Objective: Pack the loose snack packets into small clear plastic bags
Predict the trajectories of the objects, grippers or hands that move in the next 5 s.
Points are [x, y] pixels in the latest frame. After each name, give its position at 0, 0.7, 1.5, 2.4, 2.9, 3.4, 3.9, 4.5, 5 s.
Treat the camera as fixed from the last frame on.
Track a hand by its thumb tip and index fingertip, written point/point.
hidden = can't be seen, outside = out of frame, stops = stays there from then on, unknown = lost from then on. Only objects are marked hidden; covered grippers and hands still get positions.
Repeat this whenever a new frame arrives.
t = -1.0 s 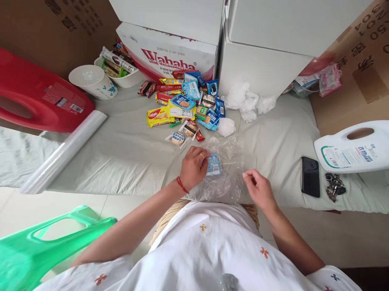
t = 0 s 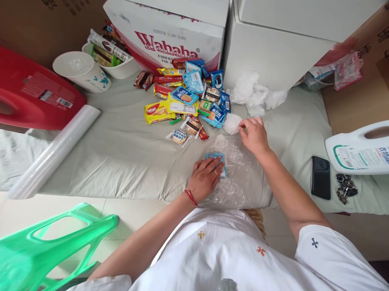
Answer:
light blue snack packet: [217, 164] [216, 163] [218, 164] [218, 165] [211, 167] [213, 167] [215, 167] [215, 166] [215, 173]
clear plastic bag: [231, 170] [228, 169] [229, 166] [231, 169] [218, 169] [206, 193] [216, 182] [216, 182] [215, 165]
left hand: [219, 173]/[225, 164] [220, 173]/[225, 165] [220, 174]/[227, 165] [223, 178]/[226, 168] [206, 182]/[219, 167] [216, 164]/[222, 166] [217, 168]/[219, 153] [219, 170]/[219, 152] [212, 174]/[221, 164]
right hand: [240, 129]/[236, 127] [221, 128]/[218, 128] [249, 137]/[248, 140] [234, 167]/[239, 167] [209, 161]/[210, 149] [206, 170]/[206, 165] [203, 227]/[198, 220] [224, 190]/[216, 188] [216, 167]/[219, 169]

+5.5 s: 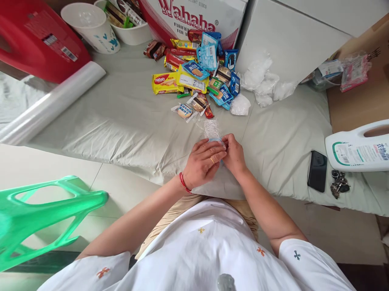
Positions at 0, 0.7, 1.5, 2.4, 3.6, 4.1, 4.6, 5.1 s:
light blue snack packet: [218, 145] [219, 152] [217, 149] [217, 156] [221, 165] [224, 156] [220, 165] [222, 170]
clear plastic bag: [213, 133] [218, 145] [217, 148] [217, 155] [221, 165] [223, 154] [220, 165] [222, 170]
left hand: [218, 158]/[227, 152] [214, 156]/[221, 147] [213, 156]/[209, 152] [214, 164]/[219, 150] [217, 158]/[217, 162] [202, 144]/[205, 158] [216, 152]/[211, 163] [218, 153]/[211, 167]
right hand: [220, 146]/[222, 143] [208, 125]/[217, 117] [221, 166]/[211, 158] [222, 156]/[213, 151] [223, 155]/[224, 163] [231, 161]/[224, 155] [241, 160]/[240, 150] [239, 160]/[231, 157]

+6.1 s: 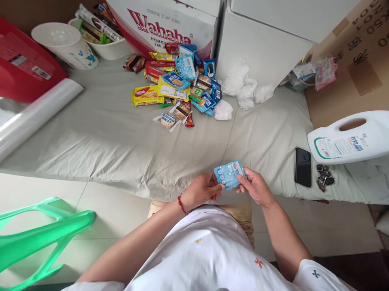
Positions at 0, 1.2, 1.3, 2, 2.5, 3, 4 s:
light blue snack packet: [229, 175] [296, 101] stops
clear plastic bag: [229, 175] [296, 101] stops
clear plastic bag: hidden hidden hidden [205, 150] [202, 156] [195, 159] [201, 158]
small stack of folded plastic bags: [223, 110] [219, 112] [223, 111] [205, 149] [211, 147] [230, 92] [221, 112]
left hand: [227, 188]/[218, 186] [164, 160]/[171, 157] [164, 161]/[171, 158] [209, 150]/[204, 158] [201, 158]/[201, 161] [187, 162]/[185, 166] [203, 158]/[199, 166]
right hand: [236, 176]/[237, 181] [225, 106]/[230, 110] [226, 109]/[232, 108] [210, 159]/[211, 158] [217, 150]/[221, 152] [239, 91]/[242, 97] [206, 166]/[208, 167]

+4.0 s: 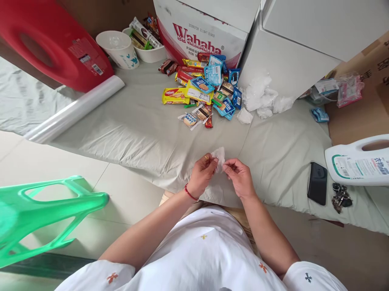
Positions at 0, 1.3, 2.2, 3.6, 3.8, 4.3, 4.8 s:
clear plastic bag: [218, 158] [230, 163] [240, 166] [228, 154] [239, 156] [243, 159] [239, 162]
left hand: [221, 158]/[215, 165] [228, 171]/[221, 163] [212, 150]/[213, 151] [219, 151]/[214, 163] [217, 152]/[217, 165] [231, 166]/[225, 172] [230, 165]/[226, 164]
right hand: [222, 166]/[223, 167] [228, 161]/[231, 166] [250, 159]/[252, 162] [228, 175]/[226, 176] [231, 173]/[230, 175] [230, 173]/[229, 175] [226, 177]/[226, 180]

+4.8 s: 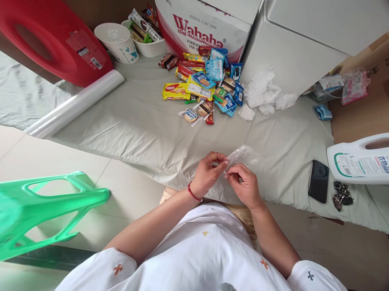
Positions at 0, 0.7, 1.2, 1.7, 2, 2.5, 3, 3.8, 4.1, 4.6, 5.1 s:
clear plastic bag: [239, 158] [226, 159] [230, 160] [232, 162] [232, 162] [235, 172] [233, 164] [232, 156] [234, 160] [225, 153] [229, 153]
left hand: [231, 162]/[227, 161] [210, 154]/[206, 154] [208, 147]/[213, 154] [224, 169]/[223, 170] [225, 169]/[224, 170] [228, 173]/[224, 174] [219, 162]/[214, 165] [225, 168]/[220, 174] [212, 166]/[206, 172] [209, 157]/[205, 164] [209, 155]/[205, 162]
right hand: [227, 174]/[226, 177] [264, 158]/[258, 156] [251, 158]/[252, 163] [249, 160]/[252, 165] [238, 177]/[247, 158] [247, 165]/[245, 165] [252, 162]/[253, 163] [248, 161]/[250, 166] [266, 160]/[269, 165] [240, 175]/[244, 160] [225, 166]/[222, 166]

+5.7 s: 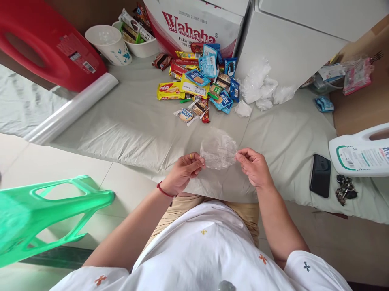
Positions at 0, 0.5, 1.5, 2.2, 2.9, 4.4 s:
clear plastic bag: [218, 150] [218, 142] [214, 155] [215, 160] [214, 153] [227, 154]
left hand: [207, 161]/[201, 163] [187, 137]/[179, 140] [213, 162]/[212, 165] [193, 143]/[194, 146] [179, 152]/[176, 158] [205, 139]/[201, 124]
right hand: [236, 154]/[236, 157] [259, 160]/[259, 164] [227, 147]/[231, 140] [231, 141]/[234, 144] [244, 140]/[247, 145] [246, 123]/[251, 126]

